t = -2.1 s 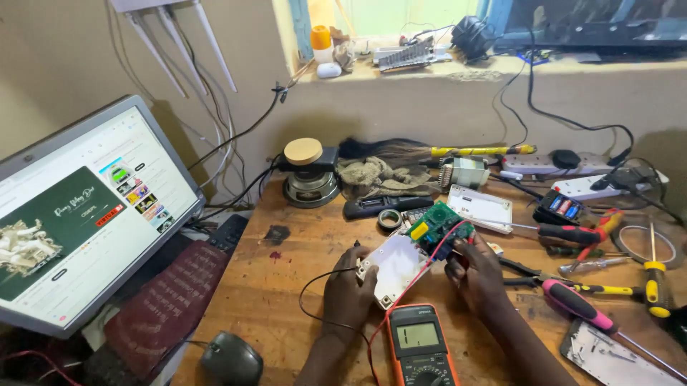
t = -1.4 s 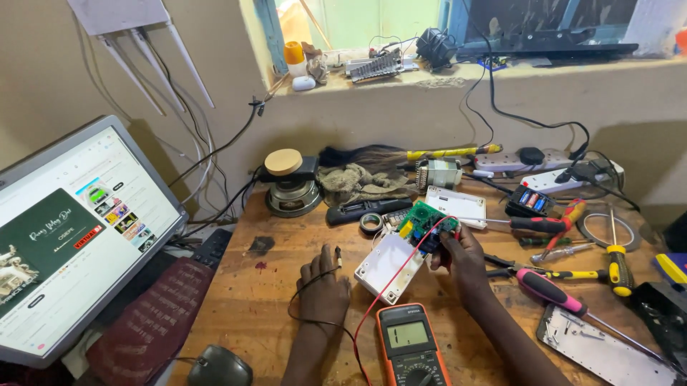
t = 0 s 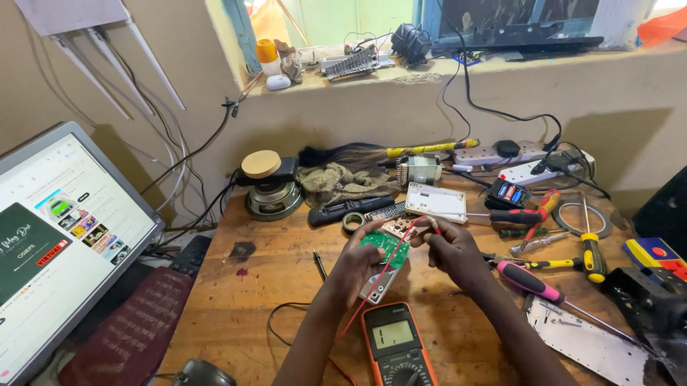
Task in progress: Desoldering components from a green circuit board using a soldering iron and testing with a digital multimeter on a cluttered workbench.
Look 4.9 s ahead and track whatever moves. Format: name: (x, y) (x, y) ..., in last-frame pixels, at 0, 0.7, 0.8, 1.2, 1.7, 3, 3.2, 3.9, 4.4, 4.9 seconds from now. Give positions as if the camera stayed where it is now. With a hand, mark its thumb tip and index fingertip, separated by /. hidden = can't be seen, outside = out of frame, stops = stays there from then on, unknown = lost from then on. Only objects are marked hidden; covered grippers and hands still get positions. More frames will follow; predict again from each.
green circuit board with white casing: (384, 253) (379, 257) (385, 255) (398, 254) (398, 253) (399, 260) stops
blue soldering iron: hidden outside outside outside outside (502, 273) (503, 269) (493, 274) (497, 269) (498, 268)
red multimeter probe: (436, 227) (458, 291) stops
left hand: (383, 251)/(384, 222) (372, 258)/(377, 227) (378, 256)/(388, 227) (388, 246)/(398, 225) (390, 239)/(399, 222) (390, 243)/(391, 237) (388, 241)/(393, 236) (386, 238)/(392, 233) (389, 241)/(394, 237) (391, 241)/(397, 238)
right hand: (428, 236)/(414, 223) (561, 283)/(553, 273) (587, 306)/(577, 295) outside outside (481, 269)/(490, 259) (487, 261)/(493, 261) (475, 266)/(482, 265) (483, 258)/(488, 264) (485, 257)/(489, 265)

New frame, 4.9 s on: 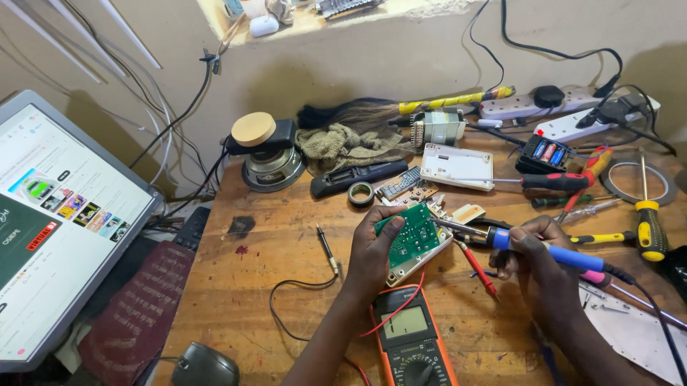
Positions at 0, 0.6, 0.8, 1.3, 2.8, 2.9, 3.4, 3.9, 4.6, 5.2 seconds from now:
blue soldering iron: (530, 247) (518, 263) (512, 270) (514, 270) (514, 235) (511, 235) (510, 246) (505, 230) (505, 244) (503, 250)
left hand: (400, 216)/(407, 212) (403, 219)/(410, 212) (407, 221)/(412, 212) (406, 223)/(413, 211) (391, 215)/(396, 212) stops
right hand: (515, 234)/(519, 242) (492, 260)/(507, 252) (487, 272)/(499, 261) (489, 273)/(486, 265) (496, 238)/(505, 223) (495, 240)/(504, 226) (496, 253)/(492, 241) (488, 234)/(489, 220) (485, 248)/(481, 236) (486, 260)/(475, 244)

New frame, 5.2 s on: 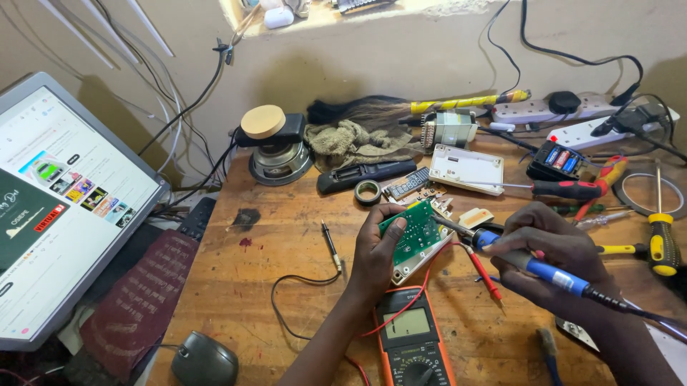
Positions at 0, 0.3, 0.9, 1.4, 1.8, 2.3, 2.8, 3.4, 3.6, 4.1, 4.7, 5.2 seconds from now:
blue soldering iron: (516, 258) (517, 254) (516, 258) (506, 268) (516, 252) (527, 238) (533, 236) (551, 240) (554, 241) (537, 251) (533, 249) (535, 233)
left hand: (401, 220)/(405, 215) (403, 220)/(406, 214) (404, 221)/(406, 216) (399, 218)/(403, 211) (398, 218)/(402, 211) (404, 223)/(408, 216) (404, 223)/(407, 216) (399, 220)/(400, 213) (400, 219)/(401, 214) (398, 219)/(402, 215) (402, 220)/(405, 215) (415, 228)/(413, 218)
right hand: (499, 268)/(488, 251) (498, 260)/(492, 246) (495, 265)/(490, 254) (485, 264)/(478, 261) (497, 255)/(494, 245) (504, 238)/(509, 229) (515, 225)/(516, 236) (535, 226)/(538, 235) (539, 227)/(542, 236) (517, 239)/(520, 239) (515, 240)/(518, 239) (513, 228)/(531, 225)

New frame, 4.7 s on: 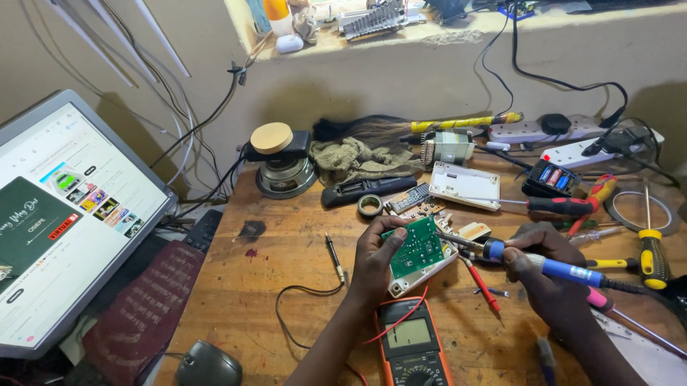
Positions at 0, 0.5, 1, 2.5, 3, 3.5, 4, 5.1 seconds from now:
blue soldering iron: (526, 259) (527, 244) (521, 243) (518, 246) (507, 247) (500, 253) (502, 251) (510, 250)
left hand: (403, 231)/(406, 226) (414, 239)/(413, 229) (411, 235)/(410, 227) (398, 226)/(404, 223) (396, 226)/(402, 220) (403, 228)/(411, 222) stops
right hand: (509, 250)/(512, 250) (507, 240)/(524, 236) (501, 251)/(510, 238) (501, 255)/(527, 242) (494, 253)/(517, 243) (478, 261)/(512, 244) (496, 259)/(506, 253) (483, 255)/(506, 241)

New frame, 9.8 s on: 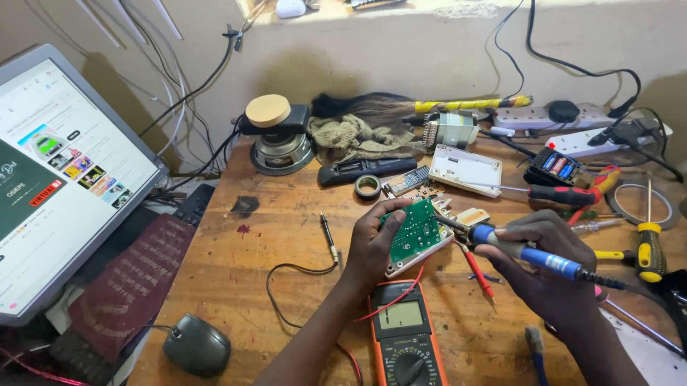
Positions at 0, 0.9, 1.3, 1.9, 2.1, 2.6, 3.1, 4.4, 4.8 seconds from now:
green circuit board with white casing: (412, 233) (412, 229) (410, 227) (410, 230) (415, 231) (401, 201) (405, 145) (405, 195) (413, 212)
blue soldering iron: (509, 247) (516, 248) (529, 249) (537, 250) (544, 250) (610, 251) (595, 249) (559, 258) (533, 257)
left hand: (402, 211)/(412, 205) (399, 211)/(405, 206) (397, 208)/(404, 204) (400, 205)/(400, 199) (418, 234)/(415, 206) (398, 203)/(396, 171) (399, 150)/(390, 108) (402, 196)/(400, 167) (411, 211)/(412, 188)
right hand: (478, 251)/(504, 236) (490, 242)/(515, 235) (501, 243)/(531, 237) (507, 244)/(541, 237) (517, 244)/(554, 236) (585, 244)/(645, 242) (566, 243)/(619, 240) (530, 260)/(579, 249) (498, 258)/(540, 248)

